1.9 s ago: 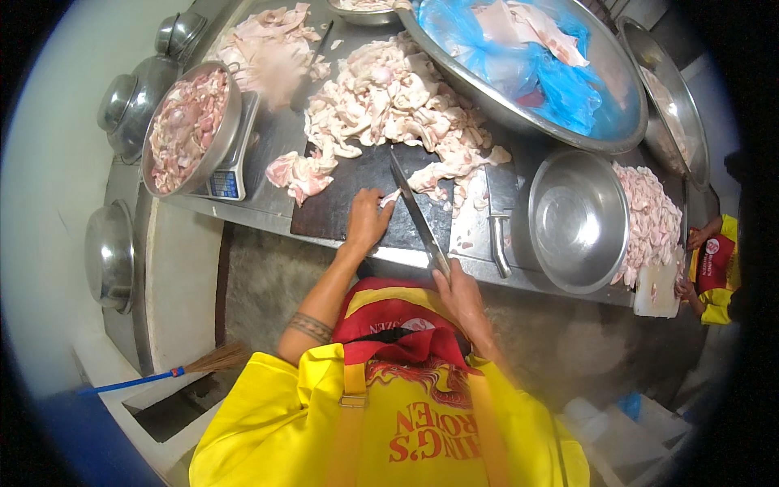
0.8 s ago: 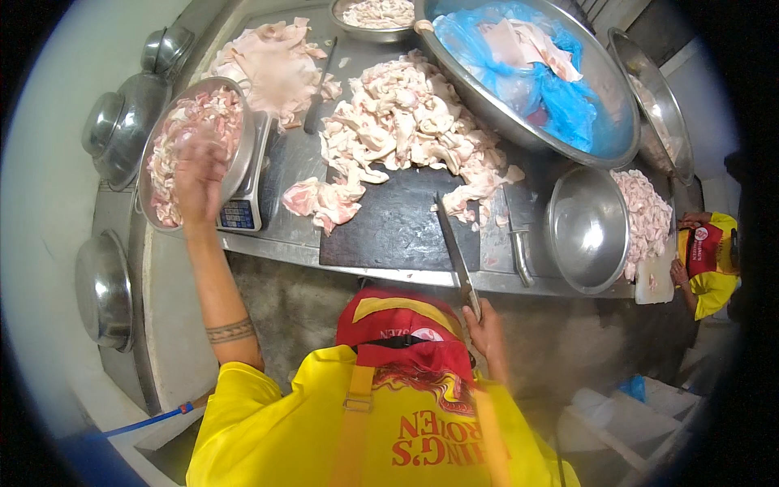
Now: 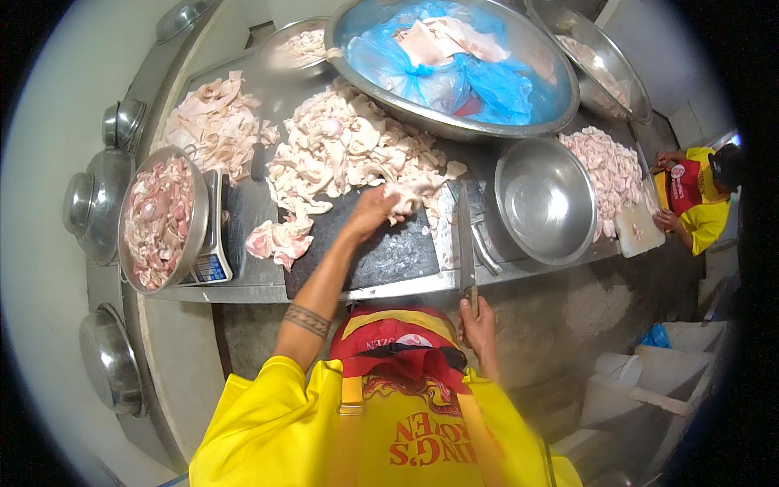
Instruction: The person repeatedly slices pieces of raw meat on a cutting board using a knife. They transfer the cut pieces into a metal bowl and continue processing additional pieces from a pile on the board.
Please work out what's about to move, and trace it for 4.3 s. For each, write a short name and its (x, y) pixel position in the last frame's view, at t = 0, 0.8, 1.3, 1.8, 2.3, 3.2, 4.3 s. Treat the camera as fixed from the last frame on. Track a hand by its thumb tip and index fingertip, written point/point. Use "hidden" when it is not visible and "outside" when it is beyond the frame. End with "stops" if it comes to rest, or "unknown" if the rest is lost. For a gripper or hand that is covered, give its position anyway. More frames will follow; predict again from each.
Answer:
large kitchen knife: (466, 247) (415, 245) (448, 240) (451, 232) (396, 256) (375, 273) (367, 252)
long pale strip of fatty meat: (411, 192) (358, 234) (409, 213) (387, 164) (390, 218) (391, 222) (390, 228)
left hand: (402, 194)/(408, 193) (328, 265)/(323, 251) (422, 218)/(412, 212) (361, 167)/(366, 171) (343, 245)/(328, 233) (340, 255)/(339, 250) (335, 265)/(326, 271)
right hand: (464, 300)/(463, 308) (430, 286)/(440, 283) (454, 286)/(455, 294) (454, 277)/(453, 284) (425, 300)/(434, 296) (407, 317)/(418, 309) (399, 299)/(413, 293)

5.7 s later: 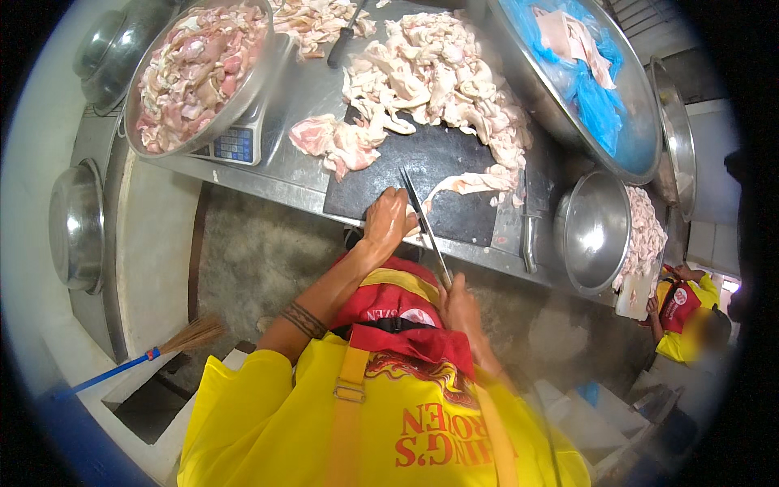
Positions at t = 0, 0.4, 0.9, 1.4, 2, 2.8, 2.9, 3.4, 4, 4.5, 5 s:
large kitchen knife: (426, 226) (418, 214) (471, 219) (563, 232) (573, 215) (631, 295) (630, 297) (554, 231) (463, 206) (488, 214) (473, 207)
long pale strip of fatty meat: (463, 184) (462, 184) (483, 183) (487, 182) (468, 162) (437, 200) (438, 201) (511, 169) (444, 184) (433, 198) (434, 195)
small pale piece of skin: (411, 223) (408, 223) (353, 51) hidden hidden hidden hidden hidden hidden hidden hidden
left hand: (412, 217)/(402, 204) (405, 216)/(399, 205) (306, 71)/(314, 66) (474, 192)/(467, 178) (445, 154)/(441, 144) (437, 184)/(434, 168) (432, 185)/(427, 170) (465, 181)/(465, 164) (412, 195)/(403, 184) (382, 210)/(394, 198) (410, 205)/(386, 193)
right hand: (442, 289)/(455, 288) (436, 271)/(449, 267) (479, 278)/(467, 284) (536, 294)/(507, 294) (524, 276)/(521, 255) (596, 331)/(573, 363) (592, 334)/(570, 363) (546, 276)/(515, 264) (471, 246)/(474, 240) (488, 252)/(486, 245) (470, 246)/(470, 241)

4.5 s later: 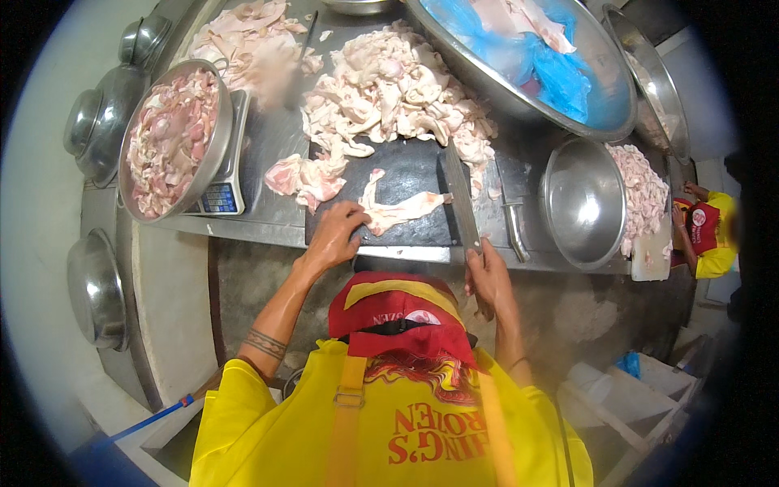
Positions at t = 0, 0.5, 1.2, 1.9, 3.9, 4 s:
large kitchen knife: (464, 213) (450, 210) (398, 202) (405, 225) (444, 217) (444, 218)
long pale strip of fatty meat: (399, 211) (405, 207) (414, 203) stops
left hand: (359, 232)/(367, 219) (387, 221)/(363, 215) (389, 221)/(378, 223) (374, 213)/(363, 216) (389, 216)/(403, 209) (386, 219)/(400, 212)
right hand: (471, 250)/(470, 244) (454, 249)/(456, 243) (420, 250)/(425, 249) (429, 272)/(435, 270) (454, 254)/(455, 254) (454, 255)/(456, 255)

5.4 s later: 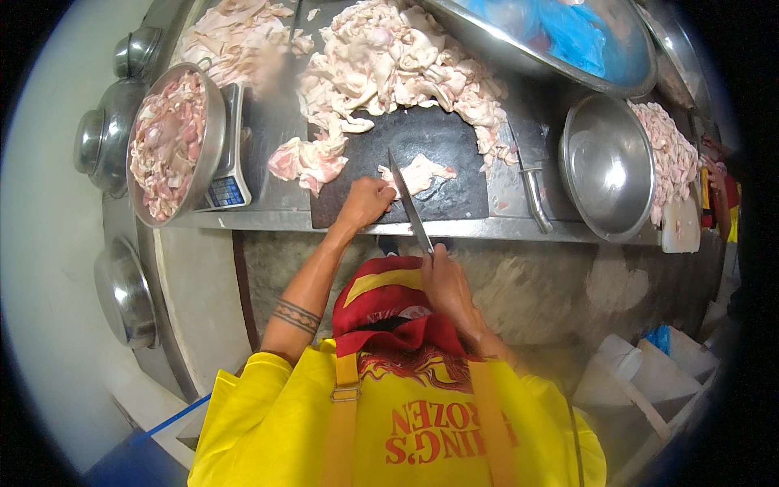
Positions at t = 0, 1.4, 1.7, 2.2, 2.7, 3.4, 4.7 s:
large kitchen knife: (411, 211) (378, 194) (389, 212) (406, 198) (381, 223) (365, 210) (427, 185)
long pale strip of fatty meat: (420, 175) (402, 184) (400, 184) (400, 175) stops
thin pink meat trimming: hidden hidden (368, 195) (356, 197) (357, 213) (348, 208) hidden
left hand: (393, 191)/(388, 200) (380, 208)/(374, 211) (353, 185)/(348, 189) (344, 202)/(339, 208) (356, 219)/(358, 232) (352, 206)/(345, 207) (194, 171)/(173, 154)
right hand: (426, 255)/(435, 257) (398, 244)/(409, 245) (415, 259)/(425, 259) (435, 238)/(445, 236) (426, 255)/(434, 251) (409, 242)/(415, 236) (457, 219)/(464, 218)

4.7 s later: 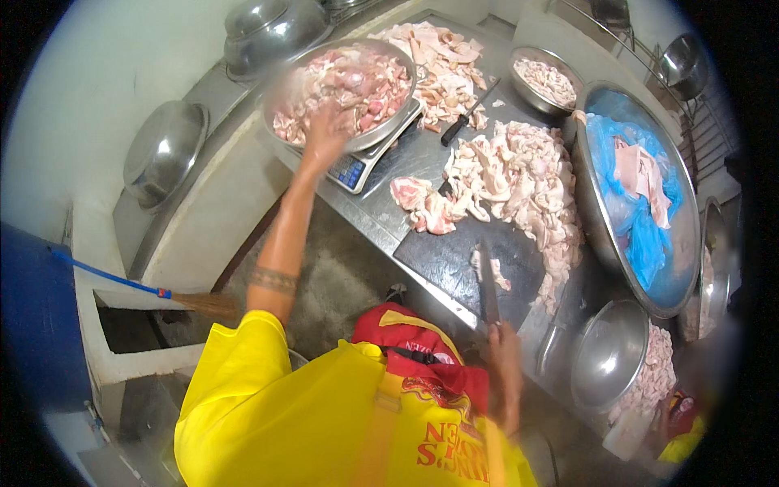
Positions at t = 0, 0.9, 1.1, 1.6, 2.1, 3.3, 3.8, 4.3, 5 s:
large kitchen knife: (489, 287) (518, 301) (501, 280) (516, 295) (500, 288) (487, 277) (483, 313) (478, 266) (476, 283)
long pale strip of fatty meat: (491, 269) (495, 257) (500, 258) (476, 269) (485, 270) (503, 280) (499, 283) (493, 262) (493, 268)
left hand: (353, 133)/(347, 105) (476, 263)/(476, 246) (483, 265)/(479, 251) (468, 268)/(468, 251) (472, 264)/(470, 266) (484, 282)/(478, 275) (476, 269)/(474, 262) (462, 272)/(461, 265) (460, 276)/(457, 271)
right hand: (493, 325)/(495, 327) (503, 338)/(507, 334) (498, 317)/(501, 319) (504, 330)/(507, 326) (493, 325)/(500, 321) (481, 323)/(484, 324) (478, 363)/(481, 363) (476, 312)/(480, 313) (475, 330)/(478, 328)

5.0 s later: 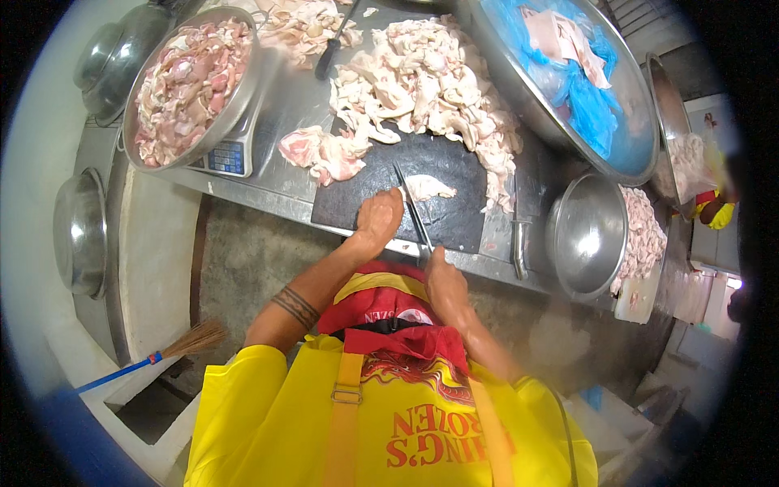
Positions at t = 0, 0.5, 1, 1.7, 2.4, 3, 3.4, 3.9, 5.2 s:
large kitchen knife: (414, 211) (421, 225) (493, 222) (451, 217) (449, 217) (508, 235) (422, 215) (414, 222) (410, 225)
long pale strip of fatty meat: (426, 187) (429, 200) (450, 193) hidden hidden hidden hidden hidden hidden
pink and white slab of meat: (320, 152) (320, 152) (320, 152) (325, 156) (359, 122) (444, 201) (450, 203) (450, 200) (444, 201)
small pale piece of skin: (400, 195) (385, 158) hidden hidden hidden hidden hidden hidden hidden
left hand: (395, 208)/(390, 204) (378, 155)/(369, 157) (453, 215)/(457, 200) (306, 166)/(297, 151) (344, 120)/(339, 102) (391, 189)/(392, 176) (407, 197)/(399, 185) (399, 196)/(396, 186) (391, 194)/(383, 185)
right hand: (433, 261)/(436, 256) (444, 285)/(447, 279) (490, 261)/(488, 265) (458, 258)/(459, 261) (459, 257)/(461, 256) (497, 272)/(493, 267) (431, 256)/(431, 260) (422, 260)/(424, 262) (420, 259)/(416, 264)

